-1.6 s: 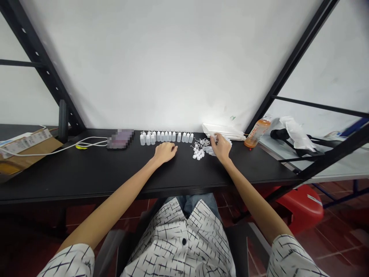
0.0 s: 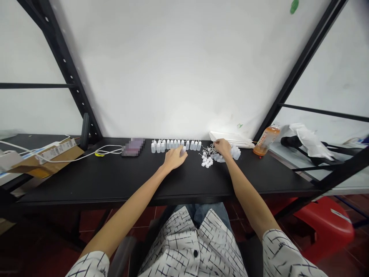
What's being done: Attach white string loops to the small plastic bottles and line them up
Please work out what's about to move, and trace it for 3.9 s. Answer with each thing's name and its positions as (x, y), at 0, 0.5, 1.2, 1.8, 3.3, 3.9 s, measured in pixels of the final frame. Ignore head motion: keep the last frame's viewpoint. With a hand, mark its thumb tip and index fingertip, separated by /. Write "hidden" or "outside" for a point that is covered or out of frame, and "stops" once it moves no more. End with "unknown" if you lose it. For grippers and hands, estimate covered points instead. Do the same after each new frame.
white string loop: (212, 145) (216, 143) (189, 149) (186, 153) (189, 151) (189, 148)
left hand: (184, 153)/(183, 154) (185, 154)/(183, 156) (183, 155)/(185, 155) (182, 157)/(184, 155) (186, 153)/(188, 152) (185, 151)/(190, 147)
right hand: (216, 144)/(214, 144) (218, 139)/(216, 138) (190, 148)/(190, 148) (188, 152)/(185, 153) (189, 152)/(188, 150) (189, 149)/(188, 148)

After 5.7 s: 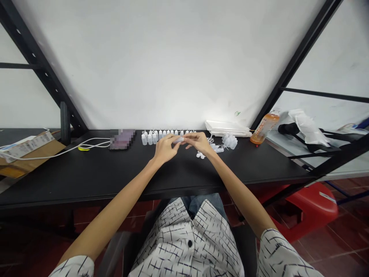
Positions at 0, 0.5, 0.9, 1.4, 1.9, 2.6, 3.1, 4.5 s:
small translucent plastic bottle: (178, 142) (178, 143) (178, 144) (178, 143) (178, 143) (178, 144) (177, 145) (168, 140)
left hand: (179, 142)/(181, 137) (182, 144)/(183, 141) (181, 145)/(184, 142) (182, 143)/(183, 140) (181, 144)/(183, 139) (183, 145)/(184, 142) (182, 146)/(183, 145) (176, 141)/(167, 144)
right hand: (183, 139)/(181, 138) (182, 143)/(181, 143) (182, 144)/(183, 143) (183, 141)/(184, 140) (183, 140)/(182, 139) (182, 144)/(181, 142) (181, 145)/(178, 141) (199, 152)/(199, 152)

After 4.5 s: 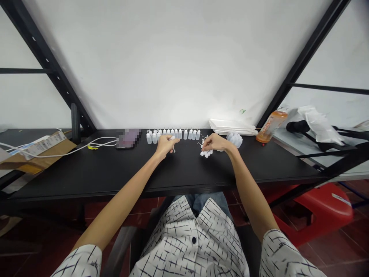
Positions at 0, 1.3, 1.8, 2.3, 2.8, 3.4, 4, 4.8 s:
small translucent plastic bottle: (172, 139) (182, 148) stops
small white bottle cap: (202, 148) (185, 146) stops
left hand: (180, 139)/(172, 143) (188, 151)/(184, 154) (188, 151)/(186, 153) (188, 152)/(185, 154) (188, 151)/(186, 153) stops
right hand: (203, 151)/(203, 151) (186, 147)/(186, 146) (184, 145)/(190, 152) (185, 150)/(187, 150) (186, 150)/(186, 149) (187, 150)/(186, 149) (187, 147)/(189, 152) (186, 146)/(188, 148)

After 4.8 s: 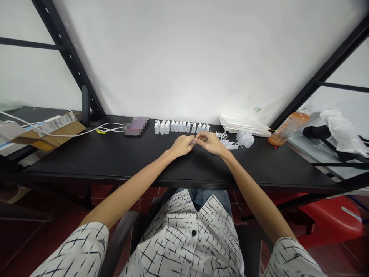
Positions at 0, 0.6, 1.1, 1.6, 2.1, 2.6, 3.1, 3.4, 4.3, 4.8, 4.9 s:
small translucent plastic bottle: (192, 142) (190, 141) (186, 134) (187, 134) (188, 133) (189, 139) stops
small white bottle cap: (194, 140) (193, 139) (192, 136) (190, 133) (189, 129) (193, 135) (195, 137) (195, 138) hidden hidden hidden
left hand: (193, 143)/(193, 145) (195, 142)/(193, 144) (193, 126)/(188, 130) (193, 129)/(189, 130) (196, 134)/(195, 135) (196, 131)/(197, 137) (197, 134)/(196, 142) (197, 134)/(196, 143) stops
right hand: (194, 140)/(196, 142) (194, 136)/(197, 141) (191, 138)/(194, 140) (190, 136)/(192, 138) (195, 136)/(196, 135) (201, 132)/(203, 133) (202, 132)/(202, 130) (202, 132)/(201, 130) (202, 133)/(201, 131) (200, 134)/(199, 133) (199, 135)/(199, 133)

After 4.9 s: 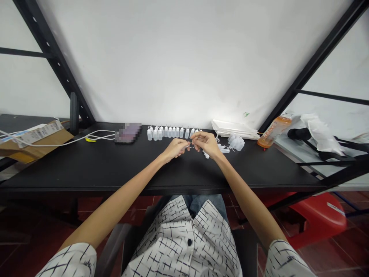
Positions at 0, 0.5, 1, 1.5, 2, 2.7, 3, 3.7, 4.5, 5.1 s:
small translucent plastic bottle: (183, 147) hidden hidden hidden hidden (183, 146) (182, 145) (167, 134) (161, 133) (164, 134)
white string loop: (192, 145) (191, 146) (192, 143) (191, 143) (191, 144) (190, 142) (190, 141) (174, 128) hidden hidden
small white bottle cap: hidden hidden hidden hidden hidden (188, 142) (185, 142) (168, 129) (160, 129) (164, 129)
left hand: (192, 141)/(188, 150) (189, 144)/(188, 151) (190, 141)/(189, 149) (190, 141)/(188, 149) (190, 139)/(188, 149) (190, 136)/(190, 147) (189, 135)/(189, 147) (168, 139)/(166, 146) (168, 142)/(166, 149) (168, 142)/(166, 149)
right hand: (192, 141)/(192, 139) (190, 143)/(189, 139) (193, 139)/(192, 138) (191, 141)/(192, 141) (188, 142)/(190, 143) (190, 140)/(189, 141) (190, 139)/(189, 139) (176, 127)/(174, 129) (167, 127)/(165, 129) (174, 128)/(171, 126)

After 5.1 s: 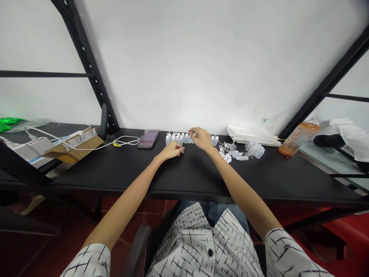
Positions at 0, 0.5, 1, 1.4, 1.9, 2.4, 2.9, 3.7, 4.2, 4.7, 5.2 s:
small translucent plastic bottle: hidden hidden hidden hidden (235, 140) (193, 145) (191, 148) (192, 152) stops
white string loop: hidden hidden hidden hidden hidden hidden hidden (220, 140) (194, 147) (192, 145) (194, 148)
left hand: (185, 148)/(182, 154) (186, 148)/(182, 154) (186, 149)/(182, 154) (186, 148)/(182, 154) (188, 149)/(184, 155) (197, 144)/(196, 145) (194, 152)/(191, 148) (194, 156)/(195, 151) (195, 157)/(195, 156) stops
right hand: (191, 134)/(188, 133) (220, 135)/(217, 136) (228, 147)/(235, 149) (225, 152)/(233, 153) (231, 138)/(234, 143) (191, 150)/(192, 141) (227, 142)/(225, 139) (222, 138)/(220, 139) (197, 148)/(195, 148) stops

